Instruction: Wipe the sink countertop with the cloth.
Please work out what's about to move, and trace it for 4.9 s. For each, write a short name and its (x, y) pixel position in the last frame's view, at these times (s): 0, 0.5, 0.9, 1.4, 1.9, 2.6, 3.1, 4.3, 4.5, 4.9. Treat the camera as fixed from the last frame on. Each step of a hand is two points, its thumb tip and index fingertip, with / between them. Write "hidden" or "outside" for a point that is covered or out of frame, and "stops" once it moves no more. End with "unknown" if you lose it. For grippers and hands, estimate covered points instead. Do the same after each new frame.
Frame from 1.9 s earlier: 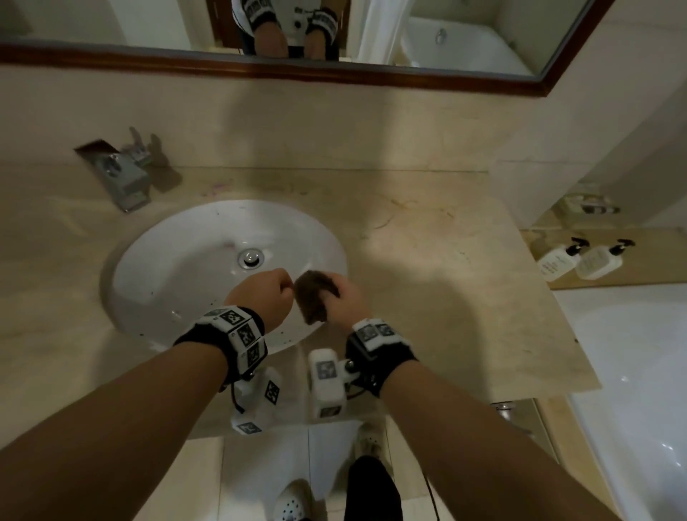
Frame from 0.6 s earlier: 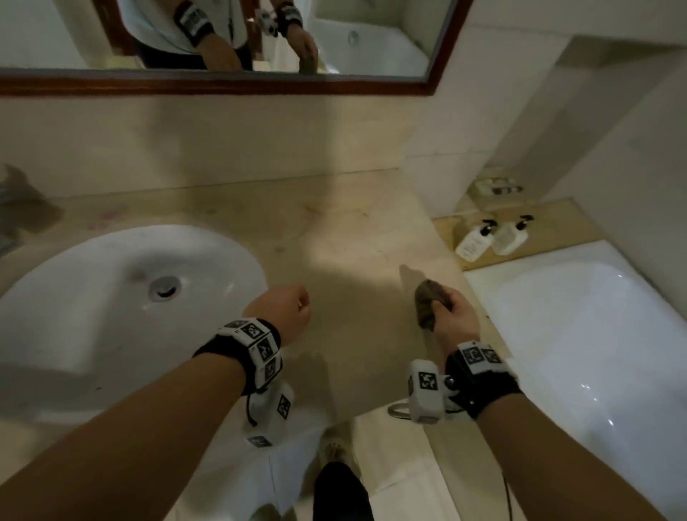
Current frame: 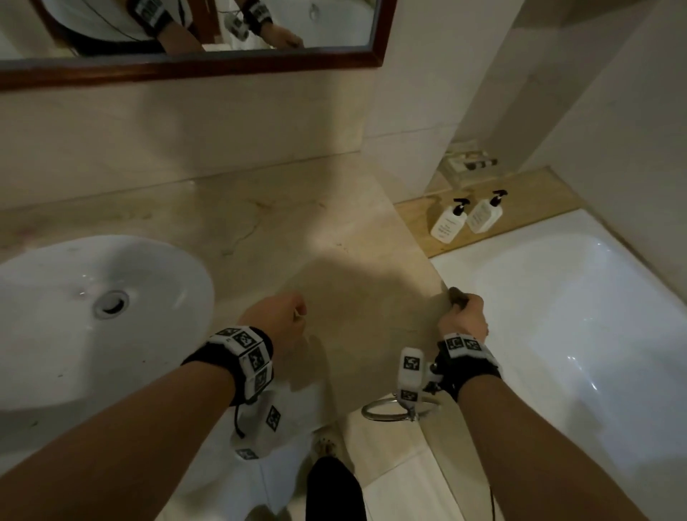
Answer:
dark brown cloth: (457, 297) (350, 303) (233, 310) (219, 335) (191, 285) (240, 228) (202, 225) (174, 170) (166, 191) (58, 232)
left hand: (298, 312)/(302, 308) (259, 317)/(266, 314) (178, 340)/(188, 333) (103, 360)/(114, 352) (65, 359)/(80, 350) (128, 292)/(139, 290) (130, 263)/(139, 263) (51, 270)/(59, 272) (26, 279)/(33, 267) outside
right hand: (460, 307)/(459, 299) (340, 311)/(342, 291) (242, 304)/(245, 291) (217, 340)/(221, 321) (199, 280)/(199, 268) (238, 241)/(234, 228) (211, 219)/(199, 212) (166, 171)/(172, 166) (167, 194)/(159, 185) (52, 232)/(48, 230)

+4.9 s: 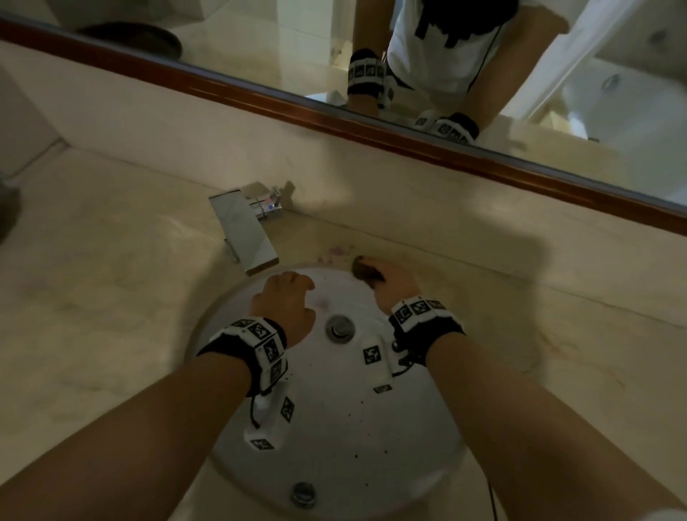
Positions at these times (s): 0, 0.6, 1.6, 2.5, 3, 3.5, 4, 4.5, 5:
dark brown cloth: (366, 272) (404, 256) (362, 237) (289, 238) (296, 289) (291, 269) (217, 299) (223, 266) (208, 376)
left hand: (310, 305)/(310, 282) (237, 304)/(219, 282) (221, 308)/(217, 272) (219, 310)/(221, 270) (215, 310)/(217, 274) (186, 324)/(178, 308) (174, 326)/(172, 298) (129, 344)/(133, 305) (132, 360)/(134, 321)
right hand: (365, 273)/(357, 263) (404, 258)/(399, 246) (365, 239)/(355, 228) (288, 245)/(271, 232) (310, 286)/(287, 281) (290, 263)/(283, 263) (232, 298)/(207, 290) (227, 271)/(221, 252) (231, 365)/(199, 372)

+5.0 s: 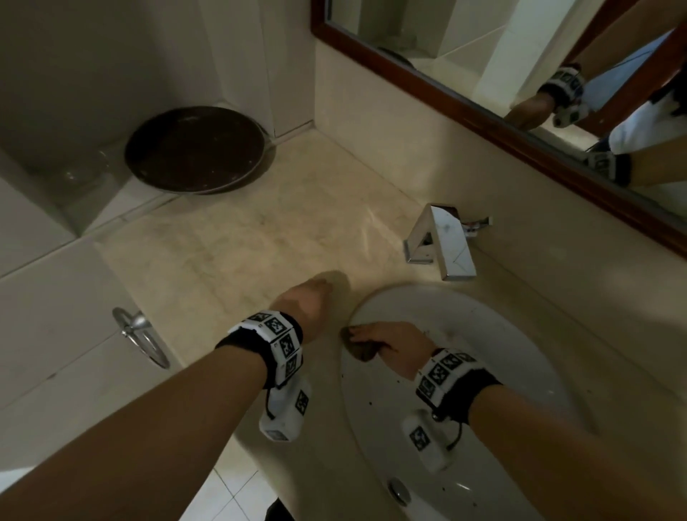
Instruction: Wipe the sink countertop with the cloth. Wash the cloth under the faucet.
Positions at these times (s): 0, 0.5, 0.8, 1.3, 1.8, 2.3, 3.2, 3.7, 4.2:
dark brown cloth: (359, 344) (411, 294) (374, 314) (433, 322) (440, 305) (442, 299) (443, 299) (434, 307) (437, 313)
left hand: (325, 302)/(330, 274) (349, 312)/(348, 290) (364, 319)/(370, 294) (428, 310)/(419, 311) (436, 293)/(433, 288) (434, 284)/(437, 278) (441, 302)/(444, 273) (438, 295)/(435, 285) (421, 282)/(430, 283)
right hand: (380, 345)/(353, 337) (409, 293)/(405, 282) (375, 315)/(368, 319) (489, 281)/(479, 276) (477, 216)/(472, 226) (482, 216)/(476, 225) (446, 285)/(446, 271) (452, 290)/(458, 287) (461, 306)/(450, 301)

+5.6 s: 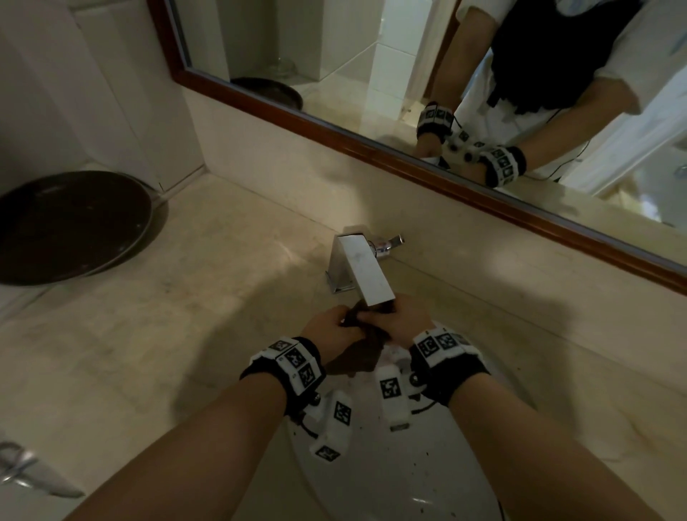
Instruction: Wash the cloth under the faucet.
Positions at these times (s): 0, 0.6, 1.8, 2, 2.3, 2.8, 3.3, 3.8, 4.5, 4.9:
dark brown cloth: (361, 344) (342, 334) (369, 341) (367, 345) (366, 325) (368, 337) (371, 340) (380, 334) (355, 332) (355, 343)
left hand: (367, 330)/(360, 324) (343, 322)/(335, 331) (384, 346)/(367, 339) (367, 333)/(357, 309) (365, 340)/(363, 319) (379, 318)/(372, 326) (378, 321)/(376, 333) (370, 319)/(371, 304) (357, 299)/(356, 311) (365, 292)/(373, 292)
right hand: (357, 313)/(362, 307) (361, 307)/(365, 312) (370, 311)/(373, 311) (358, 334)/(364, 311) (363, 341)/(366, 336) (367, 300)/(366, 303) (369, 307)/(363, 320) (368, 308)/(371, 311) (369, 316)/(371, 313) (370, 330)/(365, 303)

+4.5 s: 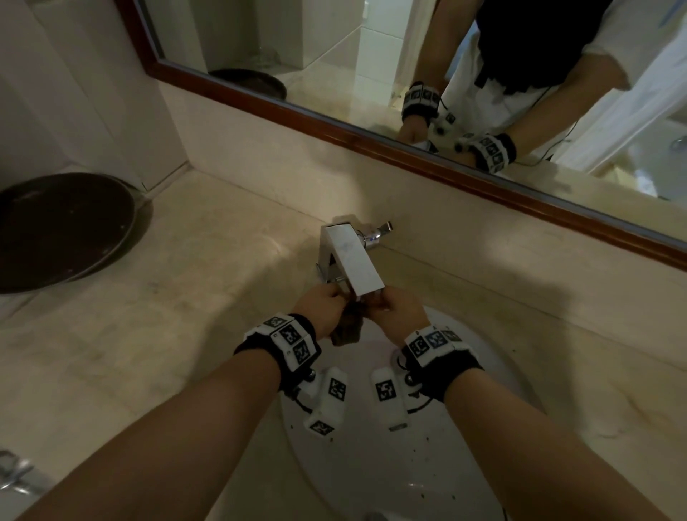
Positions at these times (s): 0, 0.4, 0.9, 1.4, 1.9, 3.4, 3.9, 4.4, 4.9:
dark brown cloth: (348, 323) (347, 334) (371, 333) (365, 329) (362, 333) (341, 336) (352, 336) (379, 330) (363, 337)
left hand: (347, 290)/(347, 302) (355, 283)/(364, 282) (352, 294)/(356, 286) (354, 284)/(359, 272) (352, 287)/(356, 276) (340, 313)/(334, 309) (339, 320)/(335, 305) (354, 314)/(339, 317) (364, 323)/(374, 317)
right hand: (361, 306)/(363, 303) (362, 320)/(356, 293) (383, 306)/(369, 306) (372, 302)/(364, 305) (368, 306)/(366, 305) (332, 307)/(342, 306) (339, 304)/(354, 302) (395, 289)/(392, 305) (357, 300)/(352, 299)

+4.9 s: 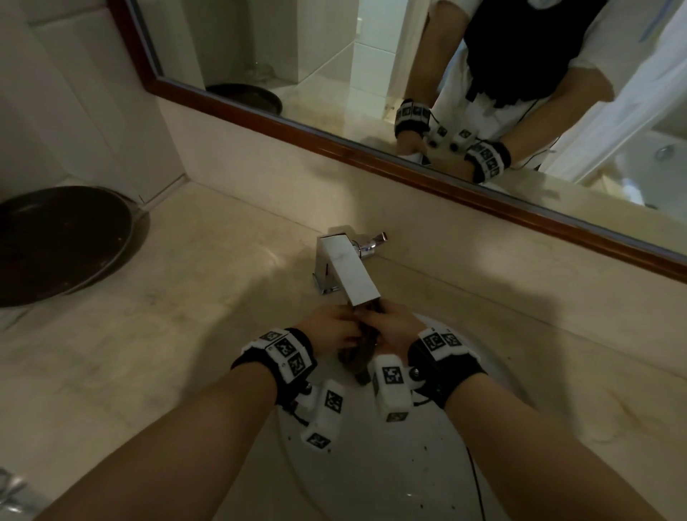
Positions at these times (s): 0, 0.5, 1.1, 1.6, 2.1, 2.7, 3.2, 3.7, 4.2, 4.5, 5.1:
dark brown cloth: (360, 346) (354, 330) (359, 332) (365, 330) (359, 321) (367, 339) (362, 332) (358, 325) (346, 318) (351, 323) (361, 336)
left hand: (361, 332)/(370, 326) (354, 366)/(344, 318) (360, 324)/(364, 297) (361, 334)/(352, 321) (371, 349)/(374, 327) (359, 338)/(368, 321) unknown
right hand: (353, 309)/(348, 309) (378, 311)/(361, 306) (356, 352)/(354, 311) (358, 320)/(368, 312) (359, 323)/(354, 306) (354, 314)/(348, 337) unknown

